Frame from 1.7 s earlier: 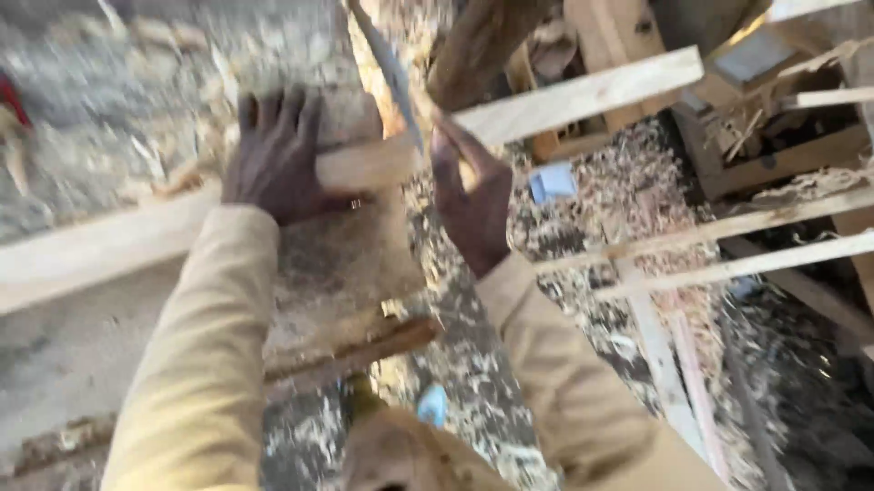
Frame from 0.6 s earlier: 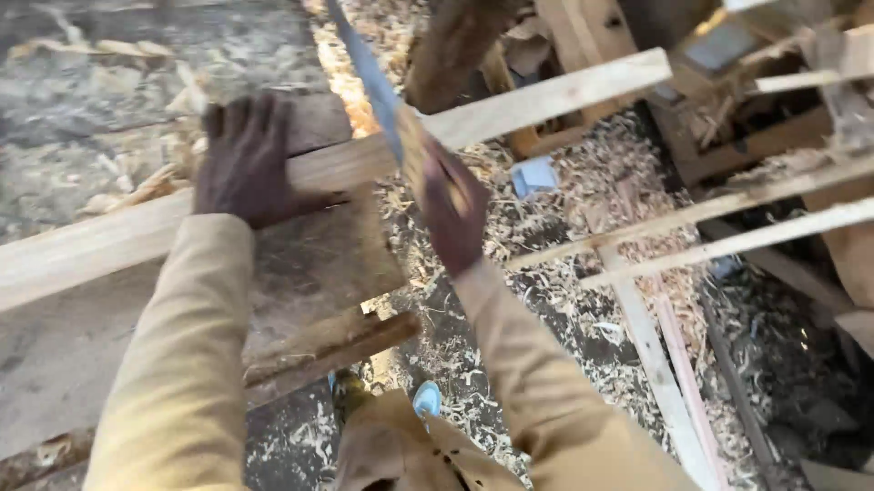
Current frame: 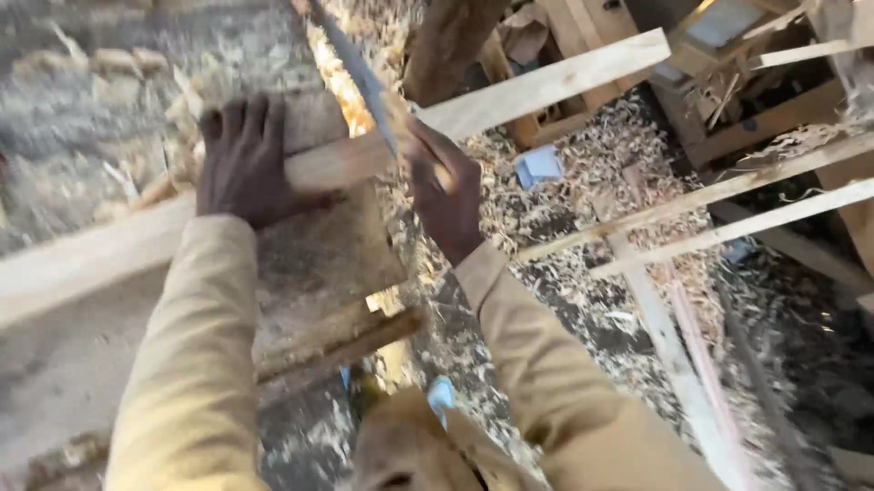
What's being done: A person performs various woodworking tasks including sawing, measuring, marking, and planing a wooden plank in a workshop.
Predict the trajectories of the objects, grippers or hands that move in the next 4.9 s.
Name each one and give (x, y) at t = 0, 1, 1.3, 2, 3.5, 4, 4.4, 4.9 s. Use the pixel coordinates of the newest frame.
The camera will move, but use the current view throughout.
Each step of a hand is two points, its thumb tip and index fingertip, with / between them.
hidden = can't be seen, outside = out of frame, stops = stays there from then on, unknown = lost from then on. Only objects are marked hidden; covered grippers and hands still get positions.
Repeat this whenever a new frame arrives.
hand saw with wooden handle: (377, 102) (473, 273) (418, 124) (405, 139) (454, 163) (498, 256) (489, 190) (439, 193)
long wooden plank: (294, 175) (292, 176) (310, 161) (283, 181) (307, 176) (305, 170) (304, 159) (292, 178)
left hand: (339, 207)/(278, 102) (344, 203)/(283, 107) (336, 190)/(288, 87) (311, 209)/(214, 156) (291, 204)/(225, 189) (279, 197)/(211, 169) (287, 182)/(220, 180) (292, 216)/(235, 125)
right hand: (410, 151)/(409, 119) (549, 400)/(546, 371) (458, 199)/(456, 169) (450, 203)/(446, 171) (511, 243)/(507, 218) (588, 382)/(580, 356) (551, 280)/(557, 252) (521, 279)/(512, 240)

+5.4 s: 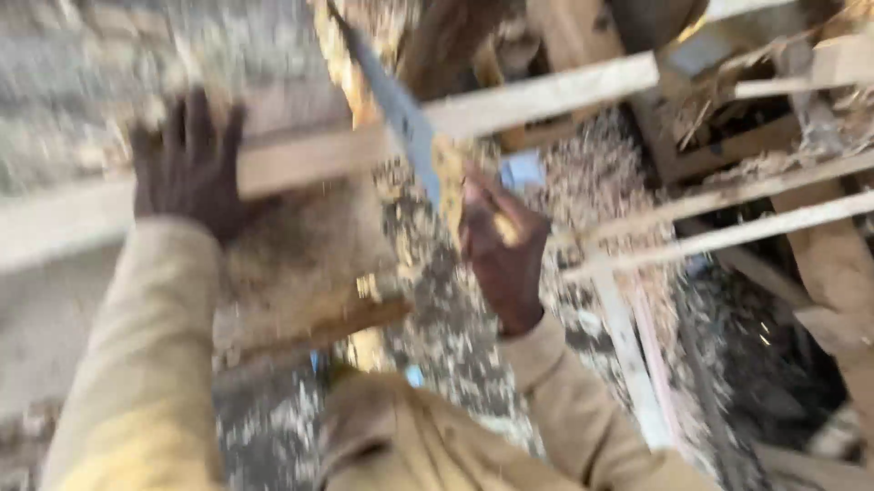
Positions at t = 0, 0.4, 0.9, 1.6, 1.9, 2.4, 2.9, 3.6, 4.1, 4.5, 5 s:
hand saw with wooden handle: (415, 136) (402, 96) (432, 165) (402, 98) (458, 233) (448, 196) (431, 129) (423, 117) outside outside outside
long wooden plank: (294, 161) (281, 159) (291, 161) (308, 149) (311, 153) (319, 149) (343, 134) (274, 155) (111, 195) (115, 174) (261, 158)
left hand: (284, 192)/(240, 101) (291, 188)/(242, 92) (308, 190)/(246, 91) (310, 179)/(241, 86) (312, 182)/(236, 86) (313, 175)/(242, 85) (315, 170)/(254, 75) (305, 193)/(241, 86) (302, 193)/(228, 122) (290, 165)/(210, 111) (317, 159)/(234, 106)
right hand: (469, 193)/(465, 162) (437, 130)/(436, 109) (473, 231)/(461, 218) (453, 158)/(445, 136) (528, 351)/(513, 339) (507, 293)/(504, 267) (509, 203)/(479, 208) (495, 206)/(483, 175) (269, 80)/(226, 46) (514, 81)/(544, 142) (516, 78)/(495, 121)

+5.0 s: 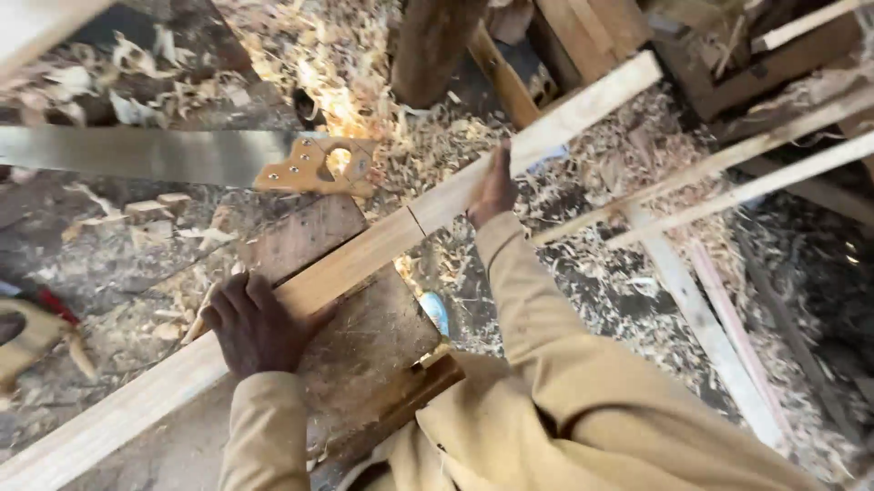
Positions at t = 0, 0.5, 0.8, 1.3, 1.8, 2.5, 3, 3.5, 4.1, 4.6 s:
long wooden plank: (294, 300) (210, 387) (227, 389) (151, 330) stops
short cut piece of plank: hidden (454, 237) (530, 212) (500, 302) (474, 355) outside outside outside (343, 483) (337, 483)
metal hand plane: outside outside outside outside outside outside outside (163, 336) outside (389, 467)
left hand: (341, 299)/(261, 284) (297, 300)/(274, 293) (339, 332)/(293, 313) (483, 377)/(481, 355) (497, 383)/(448, 370) outside outside outside outside/(327, 477) (355, 482)/(324, 475)
right hand: (507, 135)/(497, 164) (455, 215)/(460, 224) (527, 208)/(497, 210) (475, 267)/(457, 276) (459, 307)/(443, 328) outside outside outside outside outside

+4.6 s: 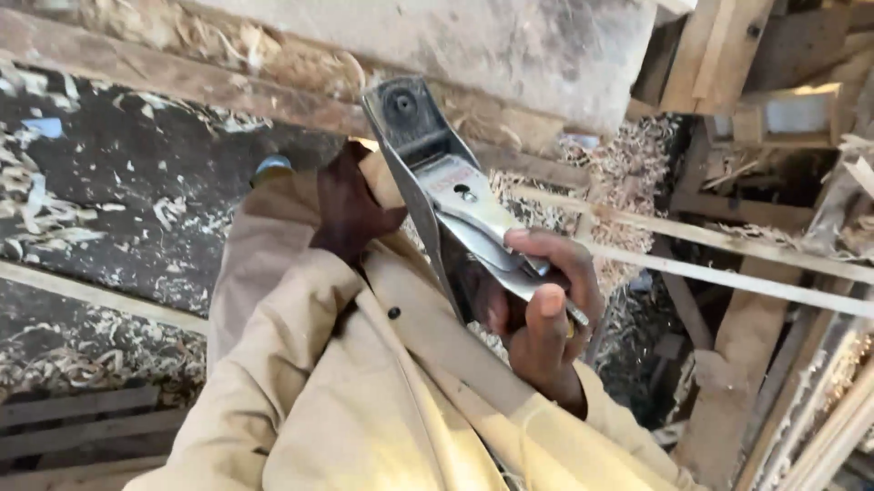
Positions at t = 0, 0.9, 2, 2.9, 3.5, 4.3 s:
short cut piece of plank: (380, 177) (387, 174) (391, 173) (373, 203) (384, 183) (413, 195)
metal hand plane: (457, 205) (471, 236) (501, 149) (431, 221) (532, 118) (499, 218)
left hand: (403, 193)/(373, 156) (410, 201)/(371, 152) (405, 203)/(367, 156) (399, 212)/(366, 148) (395, 220)/(367, 167) (381, 153)/(389, 199)
right hand: (555, 302)/(517, 257) (540, 315)/(506, 287) (619, 243)/(555, 184) (513, 294)/(485, 254) (638, 189)/(572, 134) (596, 316)/(549, 268)

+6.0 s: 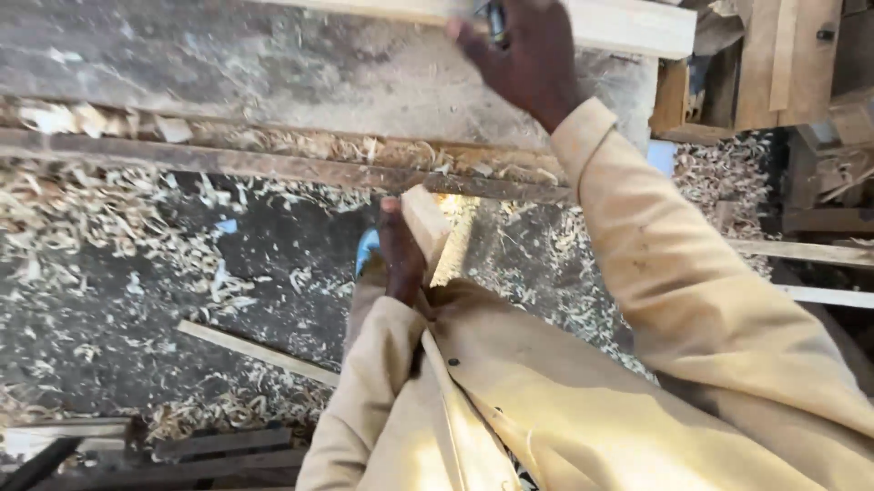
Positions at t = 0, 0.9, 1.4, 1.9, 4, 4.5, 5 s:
long wooden plank: (444, 11) (444, 11) (444, 11) outside (319, 114) stops
short cut piece of plank: (426, 229) (308, 105) outside outside stops
metal hand plane: (494, 19) outside outside outside outside outside hidden
yellow tape measure: hidden outside outside outside hidden outside (177, 25)
left hand: (382, 205)/(404, 204) (370, 124)/(348, 107) outside (320, 10)/outside unknown
right hand: (449, 35)/(474, 14) (541, 213)/(561, 155) (536, 26)/outside outside (675, 25)/(674, 8) (763, 52)/(734, 68) (765, 44)/(756, 41)

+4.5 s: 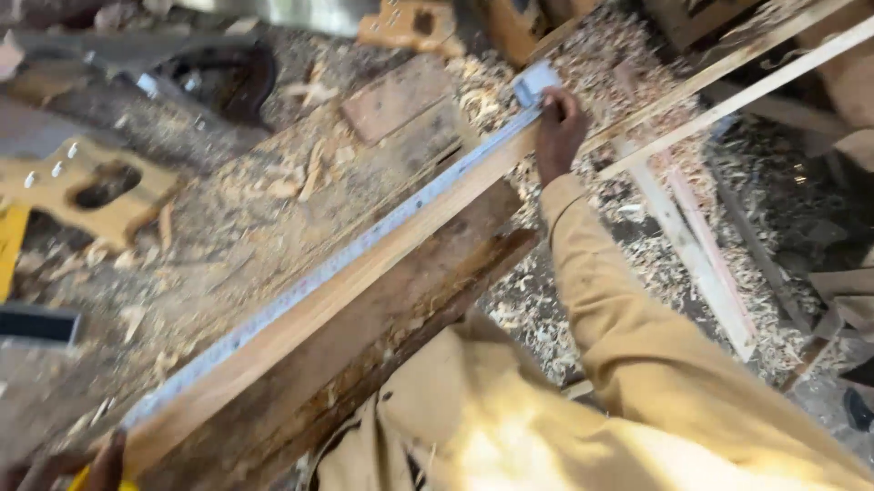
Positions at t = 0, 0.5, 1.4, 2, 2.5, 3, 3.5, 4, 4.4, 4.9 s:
long wooden plank: (287, 334) (287, 334) (287, 334) (287, 334) (287, 334) (287, 334) (287, 334) (287, 334) (280, 328) (303, 316)
yellow tape measure: (98, 477) (134, 486) (140, 480) (141, 477) (134, 480) (133, 484) (119, 485) (60, 476) (26, 439) outside
red pencil: hidden (557, 101) (225, 361) (203, 386) (206, 379) (204, 383) (228, 366) (311, 340) (321, 277) (414, 210)
yellow and black try square: (14, 280) (14, 280) (14, 280) (14, 280) (14, 280) (14, 280) (14, 280) (14, 280) (14, 280) (30, 313)
left hand: (115, 432)/(100, 453) (126, 439)/(119, 465) (126, 442)/(106, 469) (126, 446)/(105, 468) (122, 452)/(102, 480) (116, 444)/(104, 480) (124, 445)/(105, 478) (115, 417)/(91, 417) (78, 380)/(15, 390) (109, 373)/(58, 367)
right hand: (550, 91)/(539, 100) (546, 89)/(539, 88) (232, 360)/(228, 353) (193, 396)/(180, 393) (192, 390)/(184, 389) (186, 399)/(187, 390) (216, 388)/(212, 394) (308, 353)/(295, 352) (328, 318)/(308, 287) (404, 250)/(395, 222)

